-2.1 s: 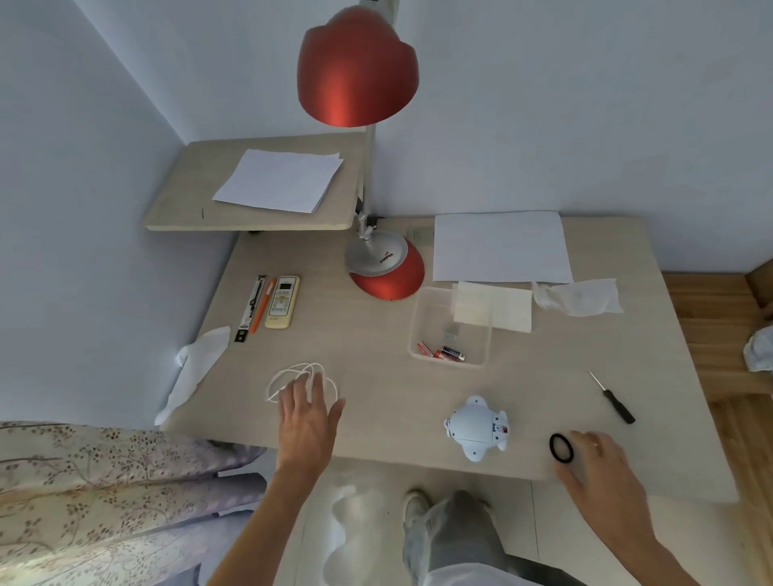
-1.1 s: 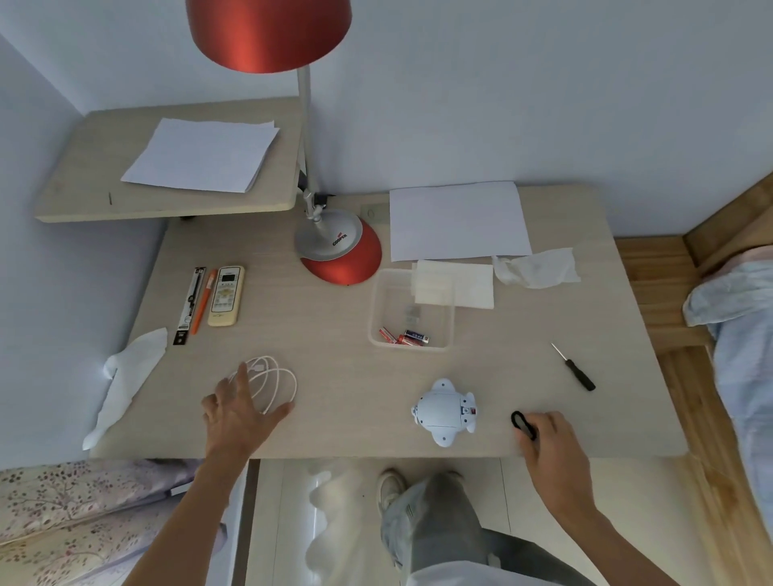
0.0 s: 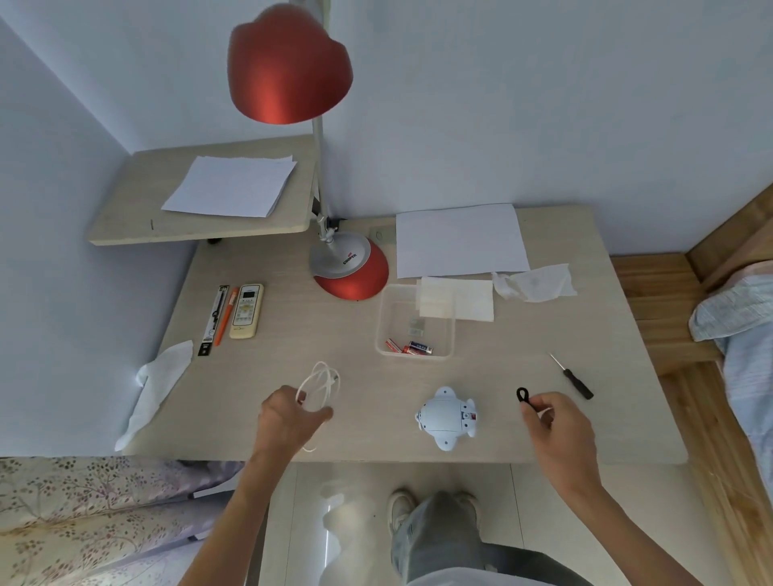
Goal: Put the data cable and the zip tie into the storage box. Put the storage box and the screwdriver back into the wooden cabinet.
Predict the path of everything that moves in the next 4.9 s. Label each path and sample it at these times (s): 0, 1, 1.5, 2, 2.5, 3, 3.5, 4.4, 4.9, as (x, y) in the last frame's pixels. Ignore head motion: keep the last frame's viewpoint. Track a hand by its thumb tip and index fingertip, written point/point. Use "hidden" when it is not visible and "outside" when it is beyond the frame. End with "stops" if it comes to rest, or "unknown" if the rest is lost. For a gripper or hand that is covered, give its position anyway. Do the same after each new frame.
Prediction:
white data cable: (320, 387) (408, 277) (415, 306) (418, 317) (414, 324) (414, 324) (414, 324) (458, 284) (594, 304)
black loop tie: (524, 396) (457, 302) (437, 330) (427, 346) (439, 350) (439, 350) (439, 350) (499, 329) (620, 393)
clear plastic storage box: (417, 321) (417, 321) (417, 321) (417, 321) (417, 321) (417, 321) (415, 324) (471, 292) (601, 330)
small black-handled screwdriver: (572, 378) (572, 378) (572, 378) (572, 378) (572, 378) (572, 378) (556, 380) (554, 305) outside
left hand: (331, 411)/(304, 406) (408, 309)/(387, 287) (415, 331)/(403, 312) (420, 336)/(403, 316) (396, 309)/(384, 275) (380, 345)/(376, 304) (382, 337)/(385, 324) (428, 316)/(423, 289) (516, 335)/(537, 303)
right hand: (527, 407)/(530, 409) (459, 312)/(462, 313) (436, 338)/(441, 339) (440, 348)/(444, 345) (500, 344)/(514, 329) (581, 405)/(579, 372) (561, 398)/(562, 388) (551, 318)/(540, 292) outside

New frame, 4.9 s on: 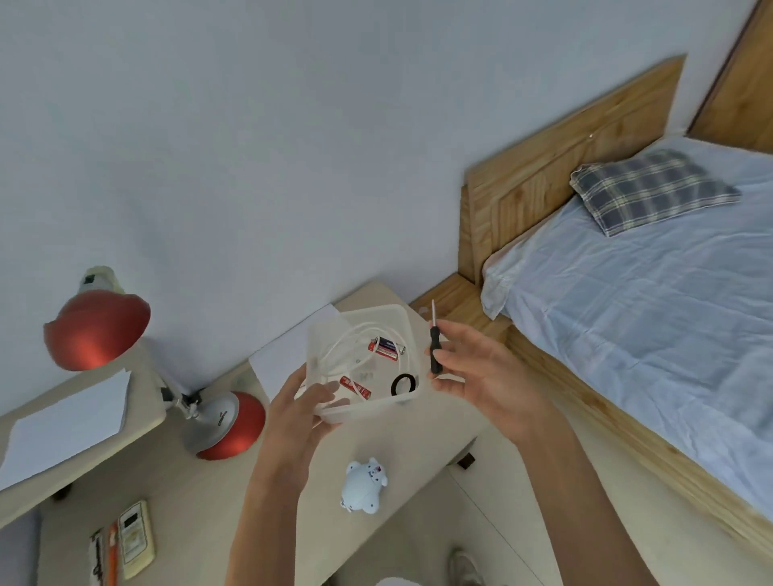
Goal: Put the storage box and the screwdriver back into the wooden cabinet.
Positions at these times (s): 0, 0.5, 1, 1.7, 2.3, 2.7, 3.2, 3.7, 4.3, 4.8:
white data cable: (360, 349) (558, 412) outside hidden hidden hidden hidden hidden hidden hidden
black loop tie: (403, 385) (593, 478) outside hidden hidden hidden hidden hidden hidden hidden
clear plastic storage box: (364, 361) (545, 421) outside hidden hidden hidden hidden hidden hidden hidden
small black-handled screwdriver: (435, 342) outside hidden hidden hidden hidden hidden hidden hidden hidden
left hand: (332, 392)/(333, 367) (507, 444)/(516, 413) outside unknown
right hand: (435, 357)/(428, 330) (756, 522)/(744, 465) unknown

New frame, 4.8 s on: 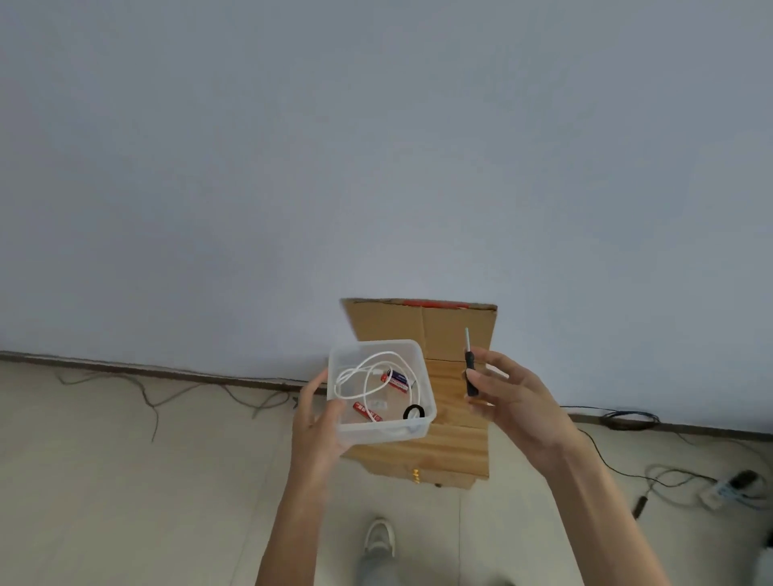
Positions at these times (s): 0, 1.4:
white data cable: (374, 379) (392, 395)
small black-handled screwdriver: (470, 365) (440, 416)
left hand: (350, 396)/(337, 370) (371, 398)/(369, 388)
right hand: (470, 376)/(466, 355) (438, 425)/(441, 415)

